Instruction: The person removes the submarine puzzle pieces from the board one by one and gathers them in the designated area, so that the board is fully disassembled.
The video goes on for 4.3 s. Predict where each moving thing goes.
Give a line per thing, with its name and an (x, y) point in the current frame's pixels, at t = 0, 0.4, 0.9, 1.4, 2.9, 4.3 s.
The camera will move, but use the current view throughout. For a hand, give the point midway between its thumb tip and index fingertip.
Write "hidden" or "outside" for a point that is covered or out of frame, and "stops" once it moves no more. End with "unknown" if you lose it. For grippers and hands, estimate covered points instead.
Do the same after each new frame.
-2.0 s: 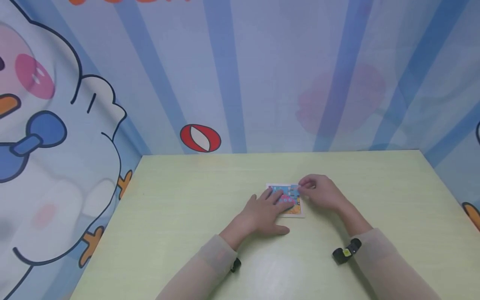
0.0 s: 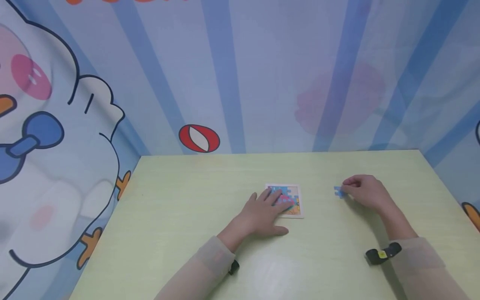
blue edge puzzle piece: (283, 190) (283, 190) (283, 190) (283, 190) (285, 189) (325, 189)
right hand: (334, 183) (316, 183) (290, 188) (285, 189) (287, 186) (325, 185)

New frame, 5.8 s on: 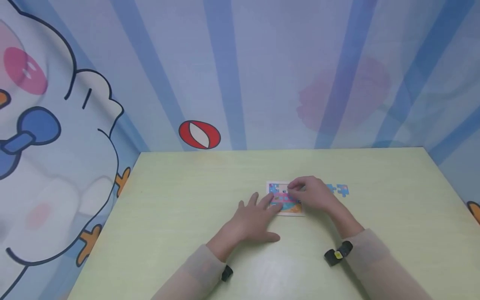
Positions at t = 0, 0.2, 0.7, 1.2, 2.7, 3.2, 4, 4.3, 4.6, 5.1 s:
blue and purple corner puzzle piece: (274, 188) (274, 188) (274, 188) (274, 188) (311, 188) (312, 188) hidden hidden hidden hidden
right hand: (284, 187) (278, 187) (275, 188) (275, 188) (309, 188) (311, 187) (296, 192) (292, 195) stops

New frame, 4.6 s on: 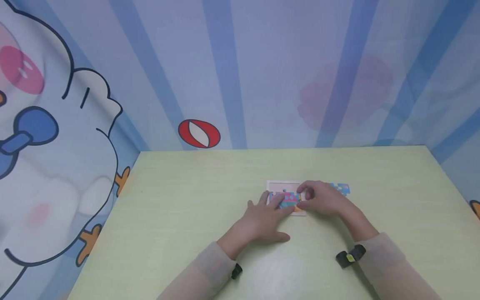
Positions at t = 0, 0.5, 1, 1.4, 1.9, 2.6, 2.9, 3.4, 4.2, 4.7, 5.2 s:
pink and blue submarine tail puzzle piece: (295, 197) (295, 197) (295, 196) (300, 194) (327, 198) (346, 201) stops
right hand: (293, 195) (293, 195) (295, 190) (300, 188) (324, 190) (342, 194) (341, 195) (338, 191) (296, 189) (282, 192) (281, 191)

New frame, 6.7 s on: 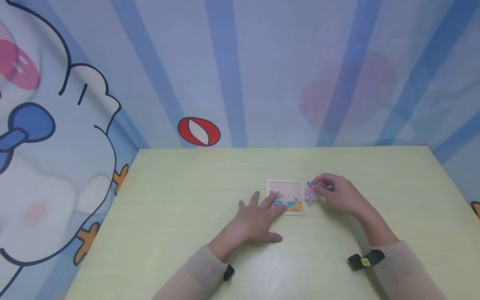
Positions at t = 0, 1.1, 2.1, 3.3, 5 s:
pink submarine middle puzzle piece: (311, 196) (330, 202) hidden (328, 202) (328, 202)
pink and blue submarine nose puzzle piece: (276, 195) (276, 195) (276, 195) (275, 196) (312, 194)
right hand: (307, 184) (325, 191) (296, 191) (276, 191) (311, 187)

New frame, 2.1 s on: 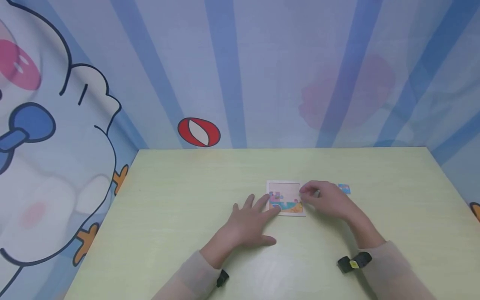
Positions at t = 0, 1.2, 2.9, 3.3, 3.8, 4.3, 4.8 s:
pink and blue submarine nose puzzle piece: (275, 197) (275, 197) (312, 195) (315, 199) (313, 200) (313, 200) hidden
right hand: (296, 192) (276, 191) (310, 188) (313, 192) (314, 191) (306, 193) (293, 200)

